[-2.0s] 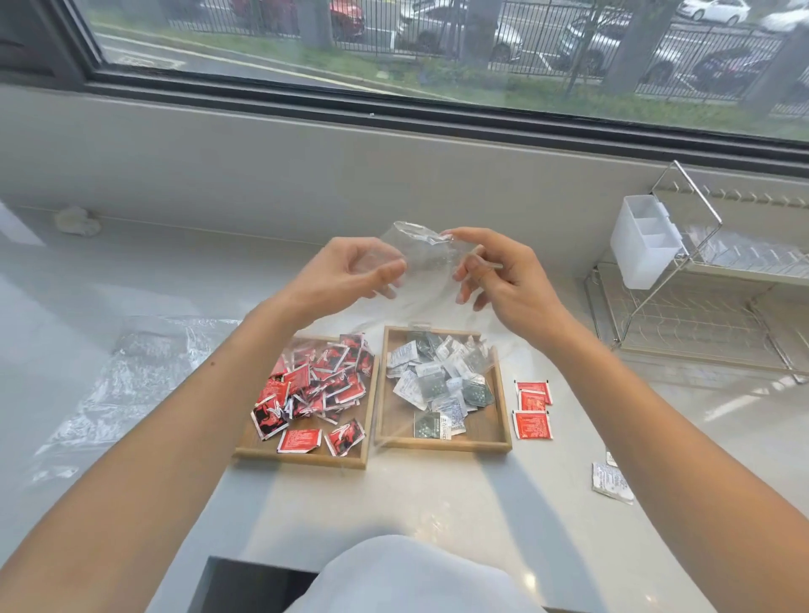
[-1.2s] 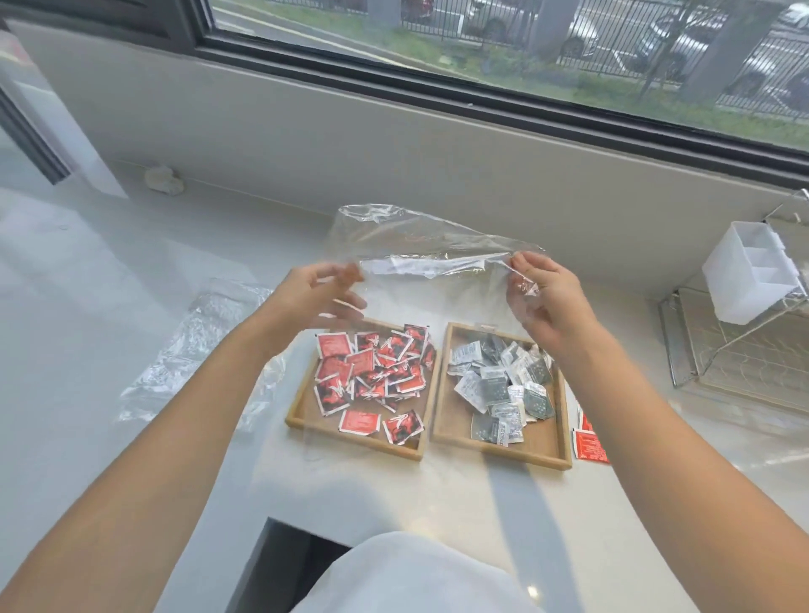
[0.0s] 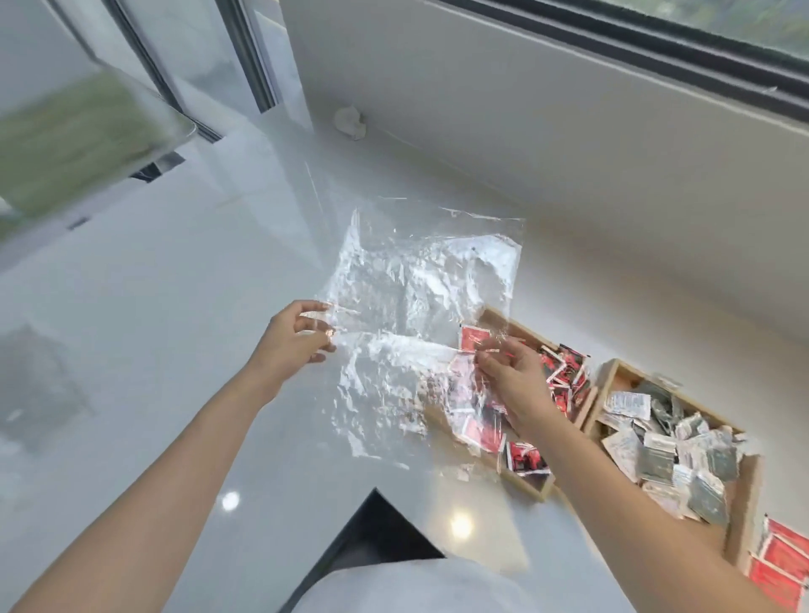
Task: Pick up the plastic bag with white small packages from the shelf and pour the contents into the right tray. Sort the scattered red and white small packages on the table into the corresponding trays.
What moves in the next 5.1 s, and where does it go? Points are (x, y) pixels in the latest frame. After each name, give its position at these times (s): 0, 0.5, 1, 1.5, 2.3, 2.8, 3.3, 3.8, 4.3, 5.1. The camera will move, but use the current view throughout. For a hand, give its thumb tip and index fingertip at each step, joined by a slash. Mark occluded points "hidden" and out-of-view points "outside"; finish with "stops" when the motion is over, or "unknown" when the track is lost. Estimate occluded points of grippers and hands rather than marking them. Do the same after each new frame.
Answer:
clear plastic bag: (420, 331) (390, 305) (391, 291) (385, 317) (386, 320) (383, 319) (380, 320) (384, 308) stops
left hand: (327, 337)/(327, 313) (295, 299)/(312, 277) (314, 243)/(329, 229) (315, 277)/(312, 254) (349, 359)/(345, 311) (342, 380)/(343, 304) (346, 374)/(347, 306) (356, 330)/(356, 297) (449, 337)/(446, 319) outside
right hand: (479, 359)/(475, 350) (435, 355)/(428, 346) (419, 322)/(418, 318) (394, 348)/(414, 342) (395, 305)/(405, 276) (383, 320)/(403, 275) (384, 350)/(405, 293) (401, 328)/(416, 291) (489, 344)/(510, 316) outside

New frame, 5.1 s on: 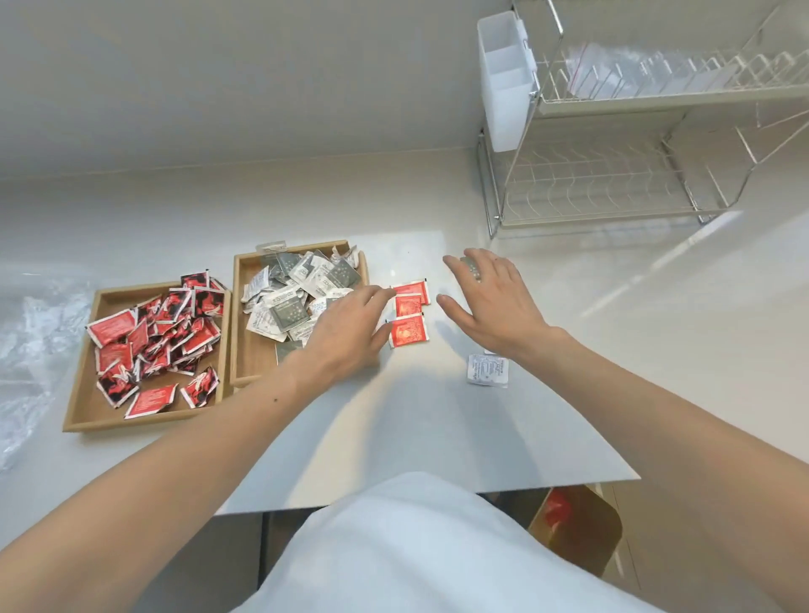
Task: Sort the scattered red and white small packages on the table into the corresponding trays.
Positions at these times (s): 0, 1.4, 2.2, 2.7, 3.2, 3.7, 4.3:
bunch of red packets: (408, 315) (417, 303) (416, 302) (416, 298) (421, 296) (412, 287) (274, 317)
bunch of white and grey packets: (488, 369) (495, 349) (491, 298) (475, 270) (483, 277) (499, 276) (372, 333)
left hand: (389, 326)/(391, 295) (420, 325)/(415, 293) (419, 323)/(415, 292) (413, 308)/(406, 284) (415, 302)/(412, 291) (415, 292)/(415, 277) (272, 327)/(266, 302)
right hand: (448, 296)/(458, 268) (483, 360)/(490, 333) (481, 311)/(488, 283) (481, 287)/(489, 262) (486, 292)/(488, 288) (495, 286)/(500, 268) (372, 342)/(377, 323)

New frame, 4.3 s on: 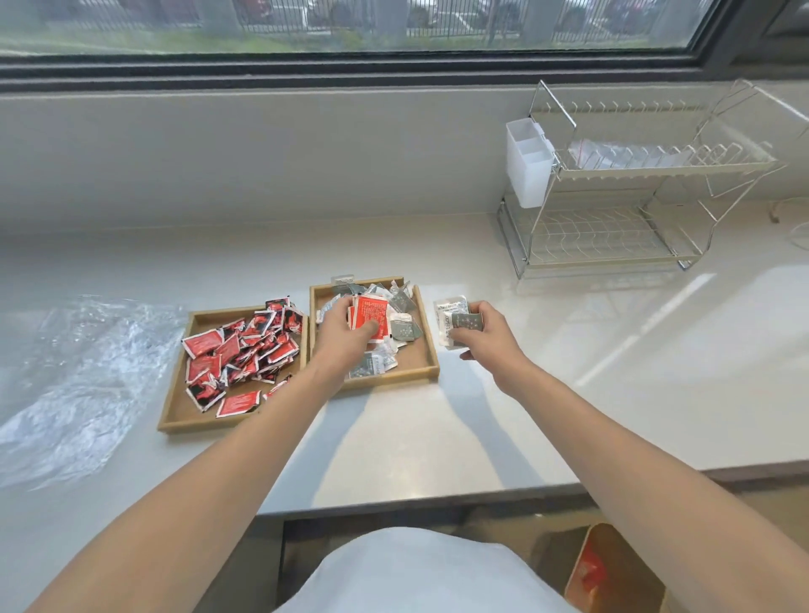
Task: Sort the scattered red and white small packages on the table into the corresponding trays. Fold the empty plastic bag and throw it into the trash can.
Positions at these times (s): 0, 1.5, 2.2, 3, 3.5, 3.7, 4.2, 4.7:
clear plastic bag: (82, 386) (82, 386) (82, 386) (82, 386) (124, 382) (125, 383) (111, 399) (141, 354)
clear plastic bag: (80, 389) (80, 389) (80, 389) (80, 389) (122, 386) (122, 387) (111, 402) (140, 356)
bunch of red packets: (370, 316) (238, 393) (268, 391) stops
bunch of white and grey packets: (458, 321) (338, 359) stops
left hand: (373, 320)/(367, 302) (239, 398)/(221, 385) (259, 397)/(248, 380) (47, 427)/(34, 419) (20, 413)/outside (23, 411)/outside (10, 445)/(6, 433) (38, 374)/(44, 362)
right hand: (452, 334)/(456, 318) (337, 365)/(343, 346) (353, 365)/(354, 349) (143, 386)/(150, 375) (111, 406)/(155, 381) (114, 399)/(168, 382) (110, 384)/(115, 377) (141, 333)/(141, 333)

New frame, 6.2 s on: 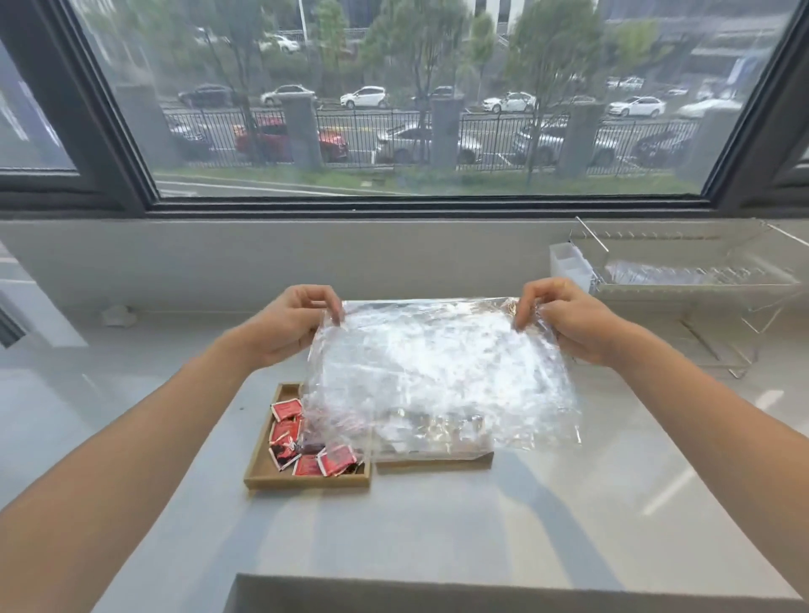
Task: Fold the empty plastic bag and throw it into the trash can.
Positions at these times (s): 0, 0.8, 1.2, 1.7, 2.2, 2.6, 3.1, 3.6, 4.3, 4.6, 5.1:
clear plastic bag: (436, 373) (389, 307) (389, 272) (401, 244) (415, 249) (419, 279) (410, 265) (389, 275) (516, 401) outside outside
clear plastic bag: (436, 373) (388, 307) (389, 272) (401, 244) (415, 249) (419, 279) (409, 265) (389, 274) (516, 402) outside outside
left hand: (322, 327)/(340, 327) (363, 289)/(360, 282) (357, 263)/(359, 261) (368, 245)/(366, 239) (349, 255)/(359, 231) (320, 258)/(348, 255) (373, 268)/(351, 201) (358, 275)/(310, 198) (463, 412)/(461, 337) (631, 589)/(656, 555) outside
right hand: (551, 328)/(522, 327) (428, 206)/(400, 203) (529, 171)/(439, 201) (424, 257)/(428, 236) (463, 253)/(453, 220) (489, 262)/(480, 255) (483, 244)/(455, 232) (412, 289)/(449, 230) (560, 445)/(637, 387) outside outside

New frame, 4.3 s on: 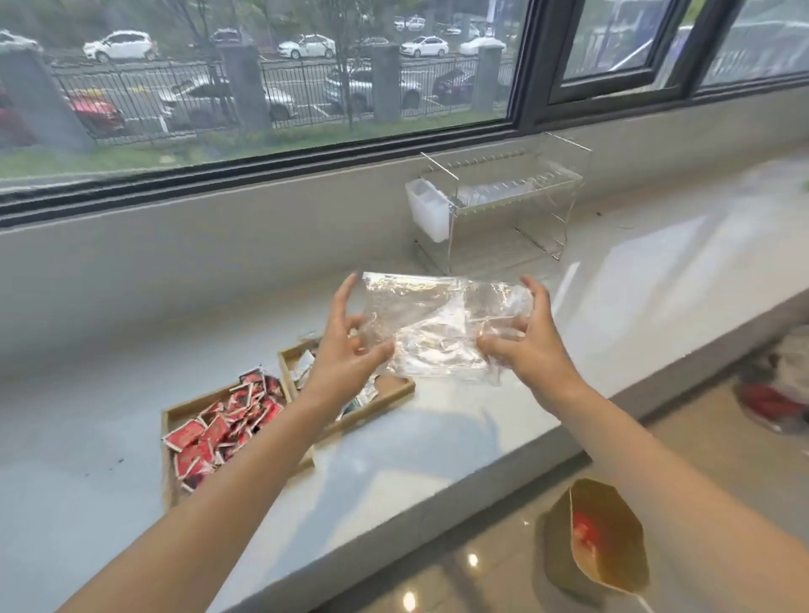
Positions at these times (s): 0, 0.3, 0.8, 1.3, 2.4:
clear plastic bag: (440, 326) (614, 417) (800, 571) (707, 541) (612, 538)
clear plastic bag: (440, 326) (614, 417) (800, 571) (707, 541) (612, 538)
left hand: (400, 352)/(375, 284) (559, 428)/(568, 396) (746, 571)/(742, 523) (681, 555)/(658, 510) (634, 571)/(599, 557)
right hand: (484, 348)/(525, 280) (662, 441)/(695, 401) outside (751, 559)/(742, 540) (634, 531)/(620, 521)

